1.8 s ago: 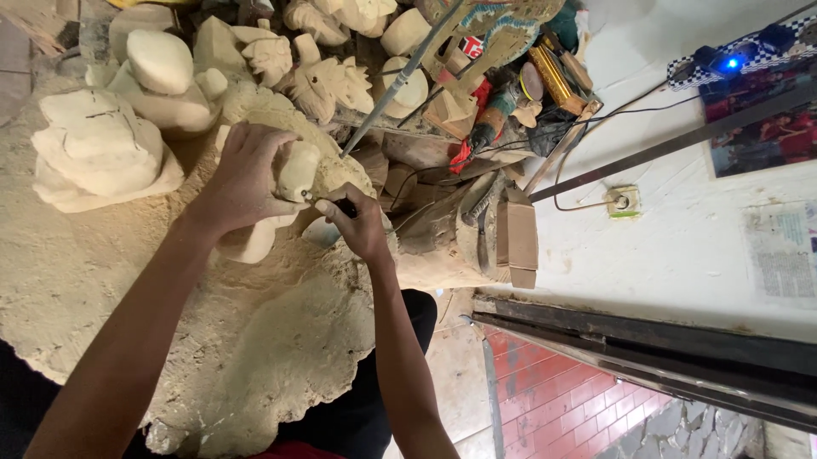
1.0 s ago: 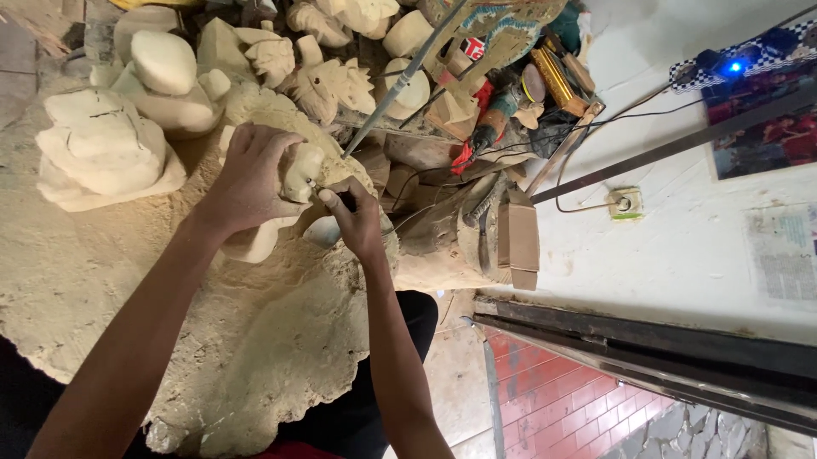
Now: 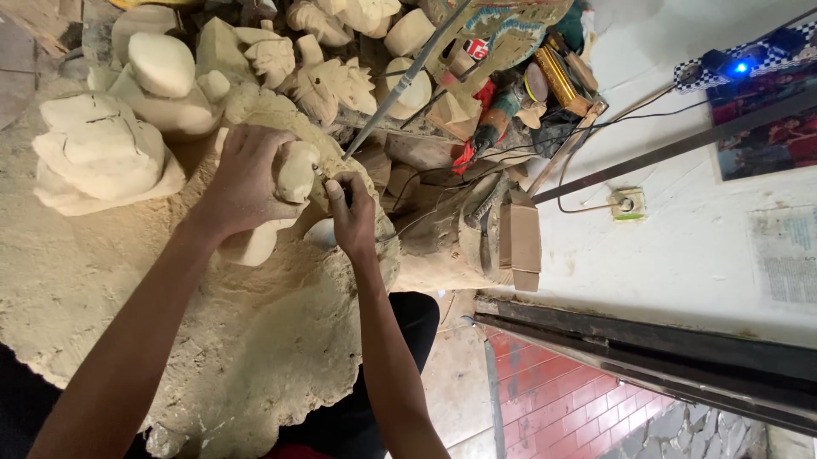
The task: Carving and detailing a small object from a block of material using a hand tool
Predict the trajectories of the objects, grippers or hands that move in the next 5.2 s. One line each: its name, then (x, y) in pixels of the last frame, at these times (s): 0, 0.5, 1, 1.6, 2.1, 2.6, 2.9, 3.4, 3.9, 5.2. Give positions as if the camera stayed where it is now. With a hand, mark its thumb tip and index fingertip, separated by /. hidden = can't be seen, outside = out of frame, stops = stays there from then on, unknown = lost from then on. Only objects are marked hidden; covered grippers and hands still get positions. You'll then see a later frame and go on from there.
left hand: (294, 208)/(295, 138) (295, 211)/(303, 145) (310, 199)/(307, 130) (324, 204)/(320, 139) (322, 201)/(319, 136) stops

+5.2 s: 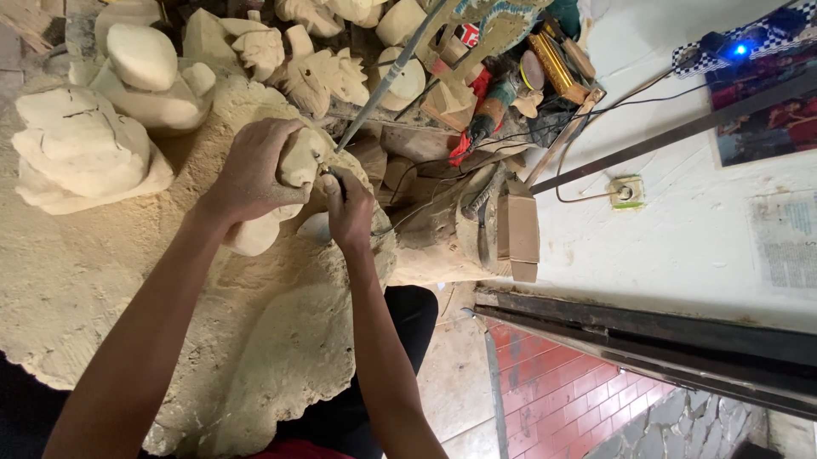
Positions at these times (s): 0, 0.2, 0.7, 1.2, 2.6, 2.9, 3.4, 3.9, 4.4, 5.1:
pale roughly carved wooden figure: (288, 175) (290, 175) (287, 176) (288, 174) (287, 193) stops
left hand: (308, 192)/(305, 128) (311, 194)/(305, 127) (309, 193)/(304, 128) (308, 194)/(301, 127) (314, 158)/(306, 131) (306, 154)/(296, 126) stops
right hand: (325, 176)/(326, 176) (324, 184)/(323, 181) (328, 171)/(326, 169) (315, 190)/(318, 185) (321, 191)/(329, 185) (315, 194)/(328, 186) (314, 192)/(328, 184) (314, 196)/(327, 187) (314, 192)/(325, 186) (322, 190)/(326, 183)

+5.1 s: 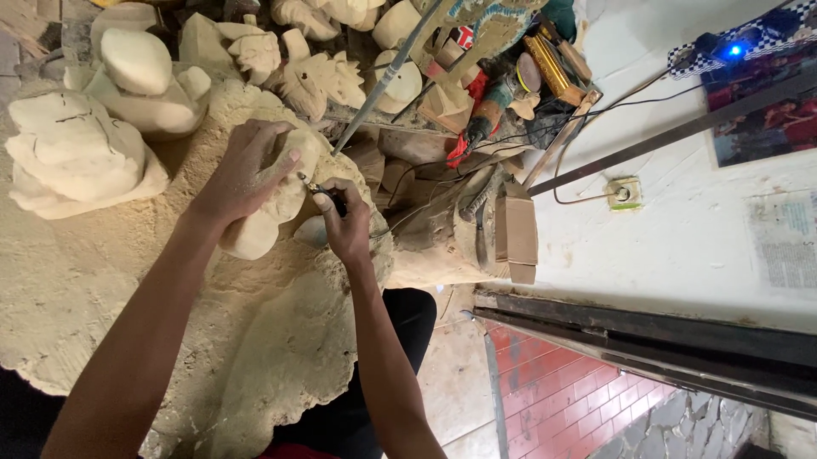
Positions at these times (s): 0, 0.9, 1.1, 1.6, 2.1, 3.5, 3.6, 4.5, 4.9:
pale roughly carved wooden figure: (280, 194) (275, 191) (275, 190) (274, 188) (271, 186) (264, 189) (263, 193) (263, 206) (245, 196)
black corded rotary carving tool: (334, 198) (329, 198) (328, 198) (332, 203) (329, 206) (343, 210) (344, 210) (322, 221) (325, 217)
left hand: (298, 156)/(292, 130) (298, 161)/(287, 122) (294, 165)/(285, 125) (290, 158)/(277, 121) (284, 153)/(266, 121) (294, 200)/(254, 123) (290, 202)/(249, 129) (254, 208)/(259, 130) (290, 224)/(221, 117)
right hand: (319, 191)/(323, 184) (310, 193)/(319, 186) (309, 190)/(316, 186) (314, 197)/(321, 199) (305, 198)/(316, 203) (330, 203)/(334, 191) (336, 201)/(339, 189) (306, 217)/(320, 203) (314, 213)/(323, 199)

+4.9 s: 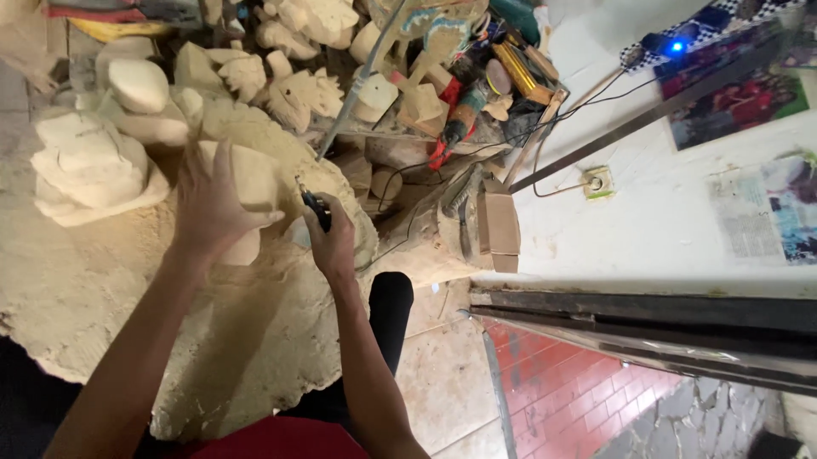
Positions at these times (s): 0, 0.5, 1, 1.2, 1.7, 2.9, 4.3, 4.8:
pale roughly carved wooden figure: (248, 191) (266, 191) (270, 190) (272, 190) (271, 190) (269, 189) (263, 189) (259, 187)
left hand: (286, 214)/(225, 126) (292, 222)/(249, 137) (293, 211)/(255, 141) (284, 209)/(254, 148) (295, 212)/(255, 143) (296, 210)/(254, 143) (286, 211)/(245, 142) (286, 210)/(243, 139)

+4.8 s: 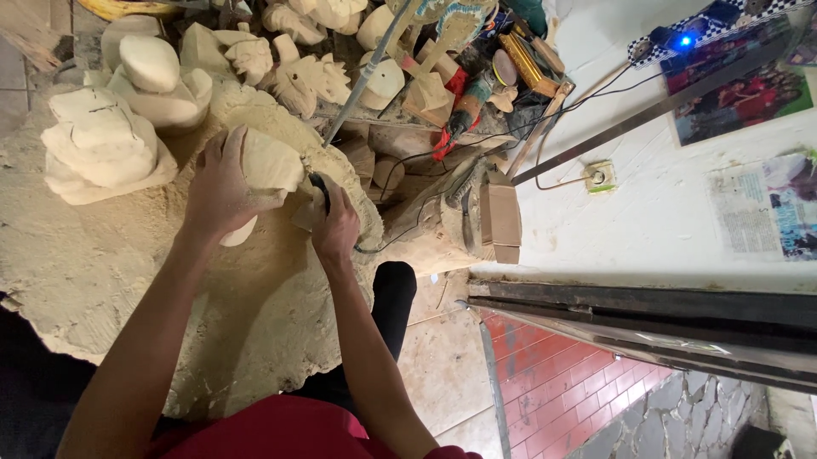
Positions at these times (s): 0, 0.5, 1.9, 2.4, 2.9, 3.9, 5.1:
pale roughly carved wooden figure: (259, 176) (256, 175) (267, 172) (269, 166) (283, 171) stops
left hand: (286, 199)/(243, 127) (281, 197)/(238, 123) (282, 189)/(281, 125) (289, 182)/(266, 128) (298, 191)/(285, 142) (296, 185)/(274, 137) (297, 184)/(277, 137)

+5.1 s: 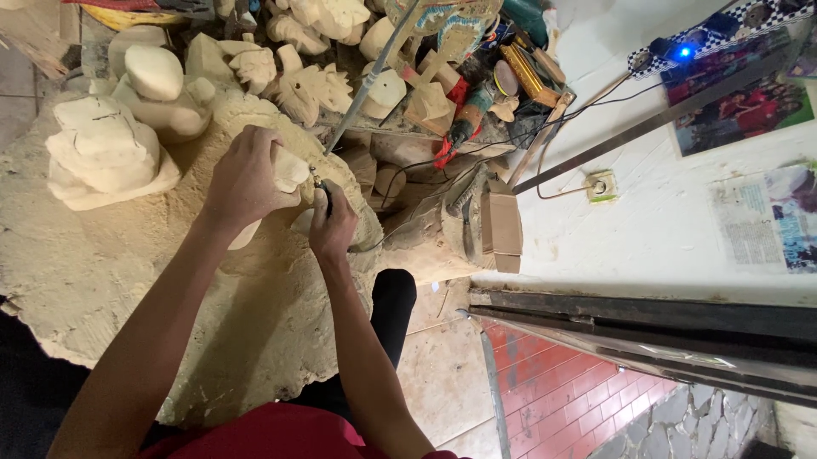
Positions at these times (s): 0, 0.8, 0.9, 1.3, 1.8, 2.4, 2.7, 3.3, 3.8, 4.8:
black corded rotary carving tool: (325, 196) (329, 196) (330, 195) (329, 194) (348, 188) (323, 196) (327, 196) (331, 193) (323, 195) (314, 203)
left hand: (298, 191)/(278, 144) (299, 190)/(280, 146) (298, 190)/(280, 147) (299, 191)/(281, 147) (301, 193)/(285, 148) (300, 187)/(279, 144) (293, 184)/(282, 148) (293, 181)/(281, 150) (288, 180)/(274, 144) (285, 203)/(289, 141)
right hand: (321, 189)/(321, 181) (321, 188)/(321, 180) (324, 188)/(323, 179) (323, 187)/(323, 178) (343, 177)/(342, 171) (316, 187)/(312, 188) (324, 184)/(316, 185) (325, 184)/(322, 182) (316, 186)/(313, 185) (301, 195)/(304, 198)

